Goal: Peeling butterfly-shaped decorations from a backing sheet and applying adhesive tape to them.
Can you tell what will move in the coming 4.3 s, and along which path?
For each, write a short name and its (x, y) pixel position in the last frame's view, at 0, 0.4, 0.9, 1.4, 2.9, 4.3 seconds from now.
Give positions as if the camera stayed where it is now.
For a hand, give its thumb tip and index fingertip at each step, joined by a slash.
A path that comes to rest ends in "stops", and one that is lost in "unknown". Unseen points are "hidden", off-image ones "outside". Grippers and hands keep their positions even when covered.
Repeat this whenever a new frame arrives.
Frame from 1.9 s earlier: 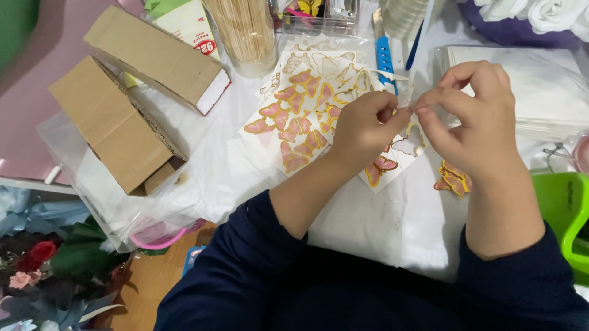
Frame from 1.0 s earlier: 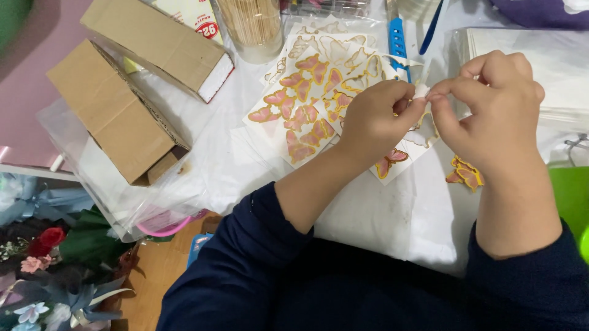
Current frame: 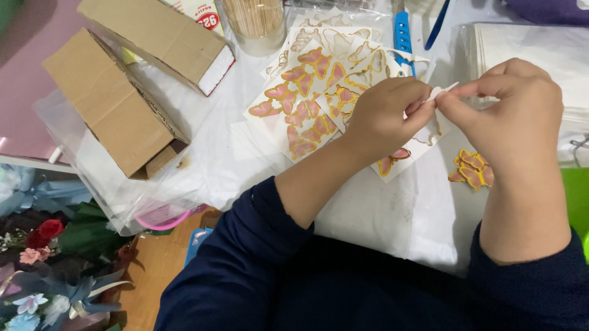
pink and gold paper butterfly with white back on a thin stem: (440, 92) (432, 93) (428, 89) (437, 80) (436, 82) (433, 77)
left hand: (426, 101)/(408, 114) (422, 98)/(400, 111) (430, 100)/(398, 110) (434, 99)/(431, 86) (423, 94)/(408, 111) (420, 90)/(420, 107)
right hand: (443, 97)/(450, 90) (438, 98)/(443, 99) (466, 88)/(469, 78) (446, 83)/(486, 50) (441, 85)/(447, 83) (446, 83)/(444, 82)

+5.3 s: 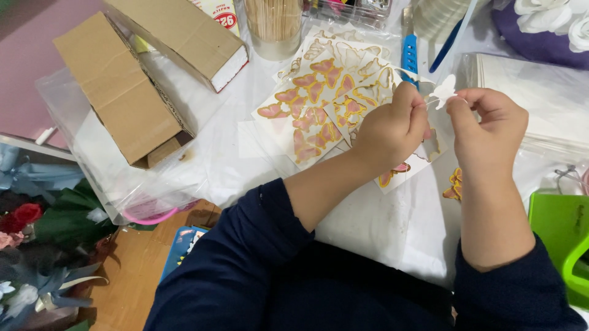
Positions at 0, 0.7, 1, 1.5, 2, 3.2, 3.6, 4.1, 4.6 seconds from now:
pink and gold paper butterfly with white back on a thin stem: (445, 91) (445, 91) (446, 90) (443, 91) (440, 93) (435, 105) (429, 99) (436, 100) (483, 158)
left hand: (418, 111)/(418, 110) (417, 112)/(418, 111) (418, 113)/(419, 113) (417, 112)/(416, 113) (418, 112)/(415, 112) (426, 102)/(426, 102) (418, 108)/(413, 109) (432, 105)/(427, 111) (453, 176)/(465, 169)
right hand: (454, 100)/(451, 100) (456, 100)/(454, 99) (457, 99)/(455, 97) (455, 100)/(452, 99) (453, 102)/(449, 100) (443, 108)/(435, 103) (439, 110)/(433, 103) (439, 107)/(439, 109) (486, 167)/(493, 163)

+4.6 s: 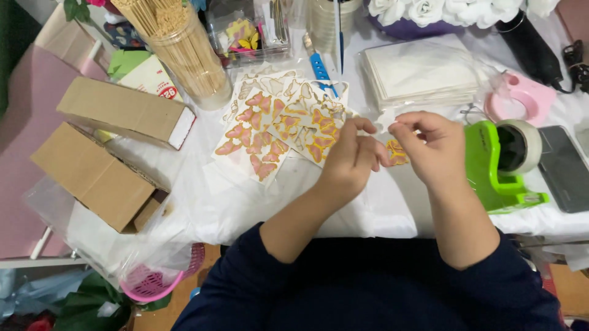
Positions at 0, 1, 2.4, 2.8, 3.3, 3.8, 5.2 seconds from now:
pink and gold paper butterfly with white back on a thin stem: (387, 120) (402, 182) (393, 194) (385, 196) (375, 197) (348, 182) (326, 181)
left hand: (371, 141)/(376, 133) (392, 198)/(383, 195) (381, 205)/(384, 206) (382, 206)/(374, 198) (374, 205)/(372, 194) (345, 188)/(344, 181) (325, 185)/(322, 177)
right hand: (392, 126)/(394, 121) (408, 184)/(405, 186) (401, 194)/(397, 197) (391, 197)/(390, 199) (390, 195)/(385, 197) (545, 182)/(535, 174) (537, 200)/(537, 205)

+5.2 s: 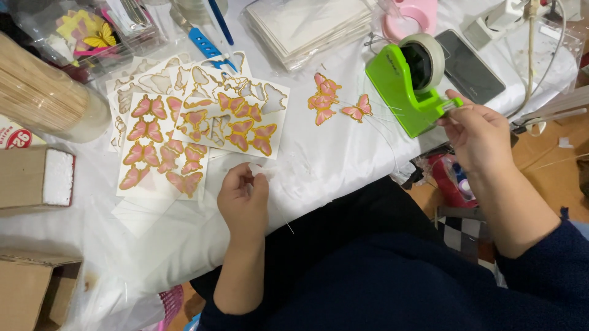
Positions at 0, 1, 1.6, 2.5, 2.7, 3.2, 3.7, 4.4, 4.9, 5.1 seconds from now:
left hand: (260, 176)/(253, 169) (260, 175)/(255, 171) (264, 177)/(258, 169) (265, 183)/(261, 176) (264, 185)/(262, 179) (265, 184)/(263, 177) (265, 185)/(264, 179) (267, 183)/(267, 176) (267, 183)/(266, 178) (270, 179)/(265, 172)
right hand: (452, 110)/(453, 115) (449, 121)/(454, 115) (446, 115)/(454, 113) (446, 120)/(447, 119) (451, 122)/(449, 123) (442, 122)/(448, 117) (451, 120)/(446, 123) (448, 121)/(466, 118) (443, 127)/(466, 125) (450, 134)/(472, 134)

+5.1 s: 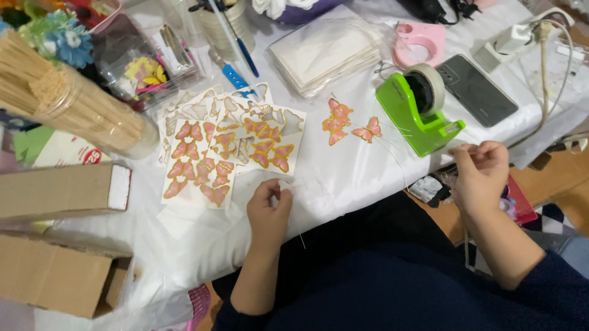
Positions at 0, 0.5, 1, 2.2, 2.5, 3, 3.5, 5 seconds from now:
pink and gold paper butterfly with white back on a thin stem: (286, 185) (321, 204) (311, 208) (320, 197) (323, 194) (325, 196) (322, 193) (320, 184)
small piece of clear tape: (455, 147) (330, 206) (314, 219) (321, 206) (321, 207) (319, 209) (320, 205) hidden
left hand: (286, 191)/(282, 184) (317, 210)/(311, 202) (315, 222)/(295, 209) (315, 208)/(308, 217) (316, 208)/(311, 212) (313, 212)/(312, 221) (318, 208)/(312, 220) (314, 195)/(312, 193)
right hand: (459, 150)/(480, 150) (335, 203)/(324, 163) (315, 217)/(296, 179) (333, 205)/(338, 183) (327, 206)/(338, 187) (326, 204)/(341, 188) (325, 202)/(343, 186) (339, 180)/(344, 195)

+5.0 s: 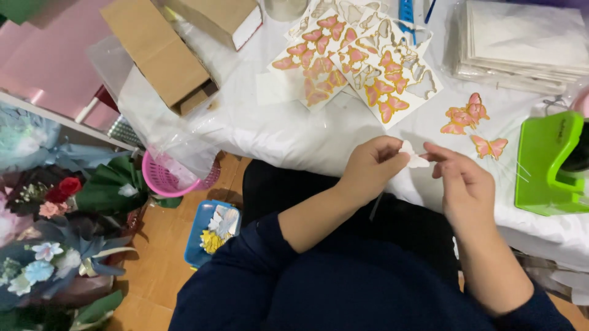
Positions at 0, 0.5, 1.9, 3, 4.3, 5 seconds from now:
pink and gold paper butterfly with white back on a thin stem: (411, 155) (404, 143) hidden (464, 113) stops
left hand: (406, 156)/(405, 154) (395, 152)/(429, 116) (294, 126)/(297, 120) (299, 129)/(302, 132) (296, 126)/(298, 130) (297, 123)/(303, 113)
right hand: (447, 158)/(433, 176) (430, 163)/(429, 177) (480, 140)/(496, 153) (499, 225)/(506, 218) (483, 158)/(492, 166) (376, 98)/(397, 72)

